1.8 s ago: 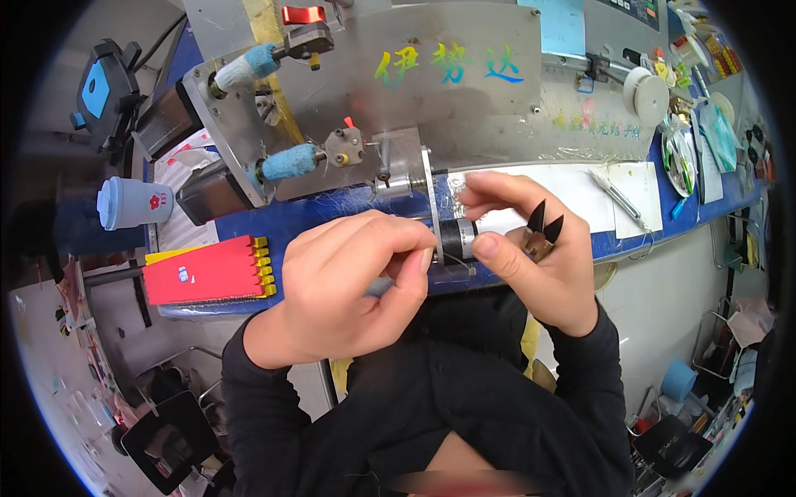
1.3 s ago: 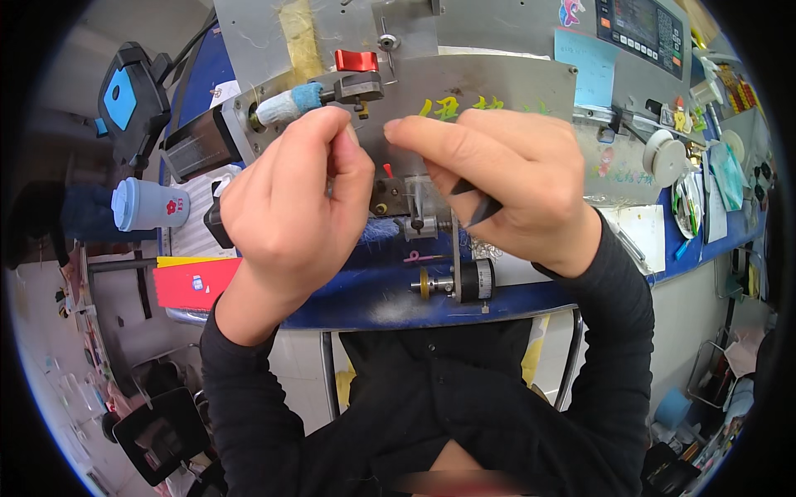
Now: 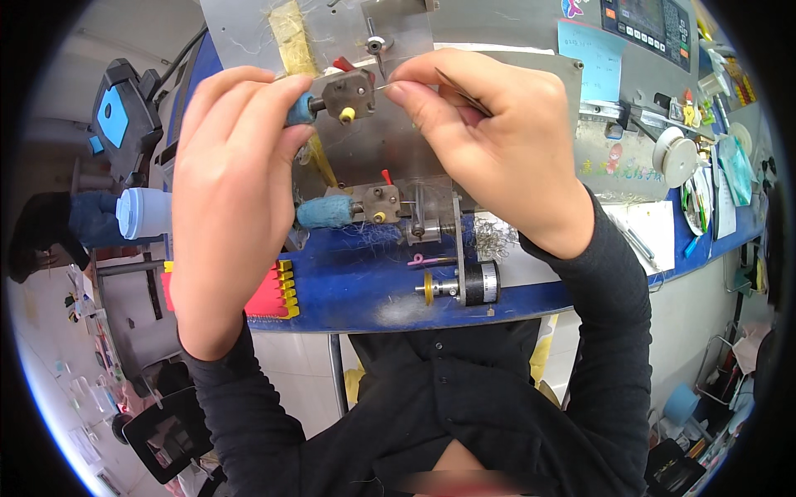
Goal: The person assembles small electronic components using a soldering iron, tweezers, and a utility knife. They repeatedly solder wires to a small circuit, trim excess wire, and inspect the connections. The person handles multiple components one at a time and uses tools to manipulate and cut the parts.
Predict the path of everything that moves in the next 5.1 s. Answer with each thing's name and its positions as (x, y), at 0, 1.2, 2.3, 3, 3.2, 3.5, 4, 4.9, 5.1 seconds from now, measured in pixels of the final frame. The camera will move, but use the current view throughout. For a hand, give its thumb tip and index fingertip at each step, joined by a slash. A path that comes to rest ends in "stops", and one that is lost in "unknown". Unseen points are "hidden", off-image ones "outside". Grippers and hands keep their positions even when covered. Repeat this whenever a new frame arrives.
black-bladed thread snips: (466, 97) (732, 168) (462, 307) (466, 285) (465, 286) (463, 277) (529, 306) hidden hidden
left hand: (284, 130)/(299, 80) (311, 177)/(299, 172) (332, 211)/(320, 189) (337, 216)/(334, 222) (336, 229)/(330, 239) (329, 219)/(330, 228) (333, 208)/(325, 204) (360, 202)/(358, 200) (372, 193)/(369, 189)
right hand: (401, 87)/(400, 76) (704, 135)/(695, 119) (445, 246)/(432, 214) (451, 241)/(440, 206) (452, 240)/(441, 207) (444, 232)/(435, 197) (506, 252)/(507, 229) (427, 224)/(425, 186) (411, 202)/(403, 175)

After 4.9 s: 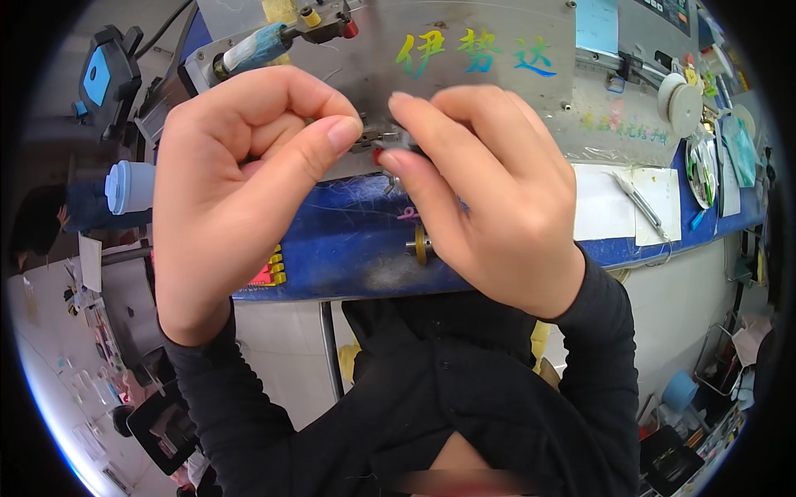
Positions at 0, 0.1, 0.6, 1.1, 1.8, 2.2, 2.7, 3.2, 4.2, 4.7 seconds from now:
black-bladed thread snips: hidden hidden hidden hidden (567, 267) (473, 183) (470, 190) (499, 179) (505, 288) (504, 326)
small metal hook with thin line: hidden hidden hidden hidden hidden hidden hidden hidden (405, 276) (447, 311)
left hand: (336, 131)/(335, 132) (349, 120)/(348, 120) (402, 246)/(431, 250) (470, 286)/(466, 296) (316, 163)/(302, 136) (322, 173)/(319, 114) (330, 170)/(316, 125) (315, 171)/(319, 137) (391, 288)/(416, 294) (434, 315)/(449, 325)
right hand: (414, 162)/(409, 113) (397, 141)/(385, 108) (545, 351)/(531, 291) (538, 301)/(536, 285) (521, 248)/(513, 231) (443, 138)/(419, 109) (426, 138)/(412, 121) (453, 153)/(444, 121) (409, 356)/(400, 352) (458, 312)/(447, 298)

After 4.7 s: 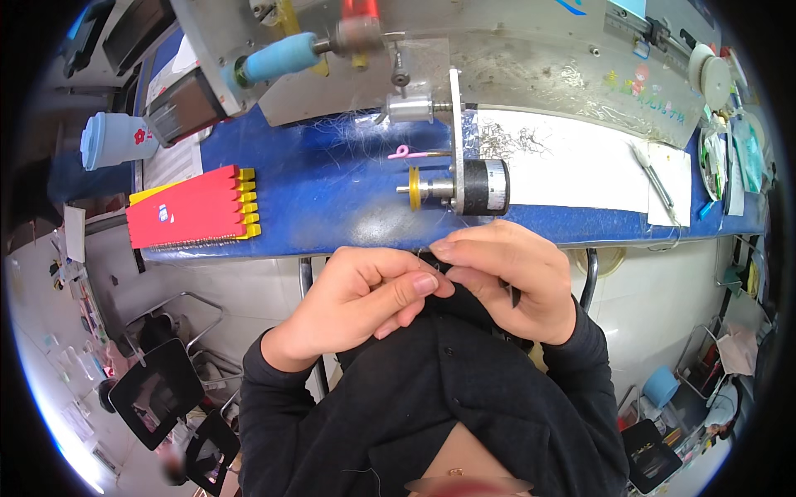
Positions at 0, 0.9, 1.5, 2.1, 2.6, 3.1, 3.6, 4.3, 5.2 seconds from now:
black-bladed thread snips: (512, 294) (518, 308) (378, 357) (294, 365) (303, 357) (308, 305) (332, 306) (350, 319) (343, 311)
small metal hook with thin line: (445, 273) (445, 291) (323, 311) (271, 322) (276, 317) (292, 304) (302, 305) (308, 305) (302, 300)
left hand: (429, 277)/(445, 291) (443, 302)/(445, 320) (315, 314)/(328, 310) (269, 334)/(272, 320) (269, 325)/(273, 313) (297, 309)/(278, 298) (306, 304)/(284, 300) (314, 308)/(292, 299) (294, 306)/(305, 301)
right hand: (457, 274)/(447, 255) (465, 281)/(448, 287) (348, 331)/(312, 319) (284, 331)/(264, 330) (293, 323)/(272, 323) (296, 315)/(280, 291) (307, 307)/(292, 295) (316, 310)/(296, 301) (321, 287)/(289, 294)

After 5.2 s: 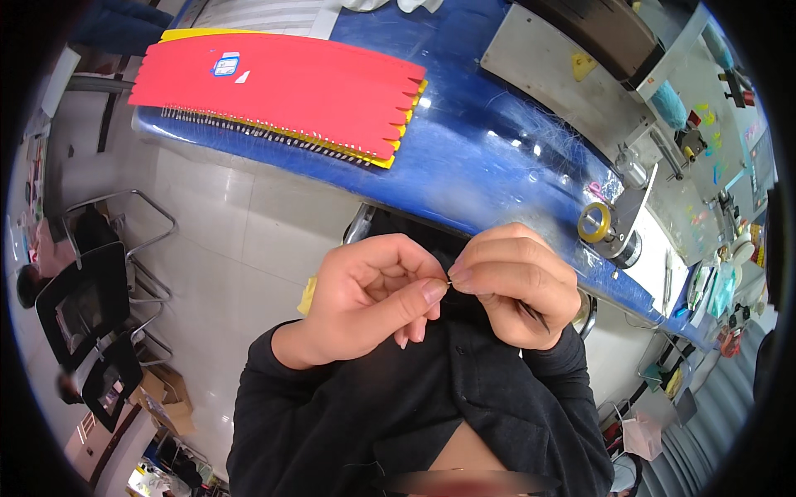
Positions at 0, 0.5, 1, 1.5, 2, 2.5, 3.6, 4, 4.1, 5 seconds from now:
black-bladed thread snips: (532, 313) (500, 293) (424, 191) (419, 187) (441, 202) (568, 285) (577, 329) (577, 328) (577, 328) (583, 340)
blue-handled small knife: hidden hidden hidden hidden hidden hidden (672, 308) (683, 310) (684, 313) (588, 342)
small metal hook with thin line: (449, 282) (430, 259) (259, 158) (180, 112) hidden hidden hidden hidden hidden hidden
left hand: (432, 286)/(440, 283) (410, 257)/(420, 262) (200, 144)/(220, 141) (171, 105)/(184, 107) (156, 140)/(163, 140) (473, 255)/(466, 247) (577, 335)/(578, 336) (578, 337)/(577, 339) (579, 335)/(578, 338) (587, 342)/(578, 354)
right hand: (471, 272)/(461, 274) (446, 255)/(434, 254) (390, 182)/(388, 129) (393, 175)/(383, 124) (403, 184)/(399, 134) (570, 266)/(523, 253) (686, 302)/(689, 307) (679, 308)/(685, 312) (678, 318)/(683, 321) (603, 351)/(598, 327)

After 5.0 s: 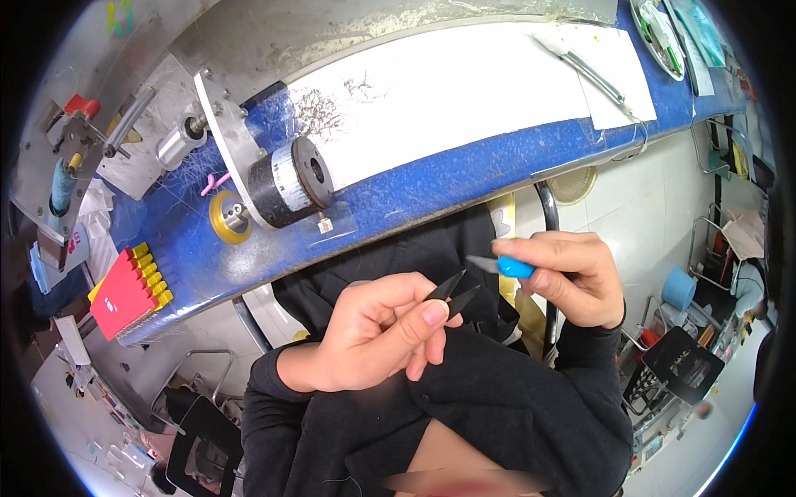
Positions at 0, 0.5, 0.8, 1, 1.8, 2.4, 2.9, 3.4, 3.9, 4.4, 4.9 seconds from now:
black-bladed thread snips: (440, 302) (434, 306) (463, 365) (433, 324) (406, 250) (407, 250) (405, 248) (399, 277) (415, 302) (416, 301) (444, 325)
blue-handled small knife: (510, 267) (493, 283) (544, 178) (520, 252) (464, 220) (437, 228) (434, 223) (468, 258) (504, 250) (522, 225) (532, 198)
left hand: (434, 308)/(455, 321) (434, 312)/(445, 329) (462, 359)/(460, 365) (440, 329)/(443, 346) (409, 255)/(429, 243) (412, 254)/(429, 241) (410, 253)/(428, 236) (427, 281)/(411, 239) (446, 311)/(424, 268) (442, 308)/(415, 274) (449, 319)/(428, 292)
right hand: (524, 279)/(497, 245) (511, 289)/(482, 267) (546, 215)/(532, 178) (533, 265)/(509, 236) (495, 244)/(466, 205) (481, 257)/(436, 219) (479, 240)/(439, 211) (483, 270)/(457, 239) (512, 267)/(497, 230) (523, 245)/(514, 205) (528, 233)/(520, 196)

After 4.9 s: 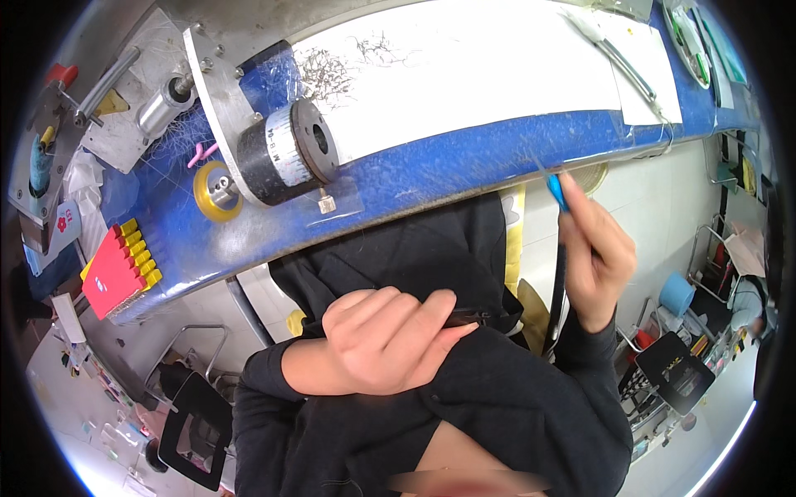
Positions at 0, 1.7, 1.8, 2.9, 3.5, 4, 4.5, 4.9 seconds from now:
black-bladed thread snips: (454, 319) (413, 238) (413, 238) (432, 297) (429, 300) (430, 306) (416, 282) (391, 254)
blue-handled small knife: (556, 189) (451, 209) (451, 209) (545, 224) (539, 223) (529, 203) (510, 261) (517, 216)
left hand: (459, 312)/(440, 283) (419, 246)/(429, 229) (420, 246)/(429, 229) (454, 310)/(435, 270) (452, 313)/(430, 277) (448, 306)/(428, 273) (443, 287)/(415, 257) (428, 265)/(416, 244)
right hand: (549, 226)/(546, 186) (491, 239)/(459, 200) (491, 240)/(459, 201) (548, 237)/(540, 196) (542, 240)/(533, 201) (529, 242)/(523, 204) (521, 275)/(502, 244) (521, 237)/(512, 197)

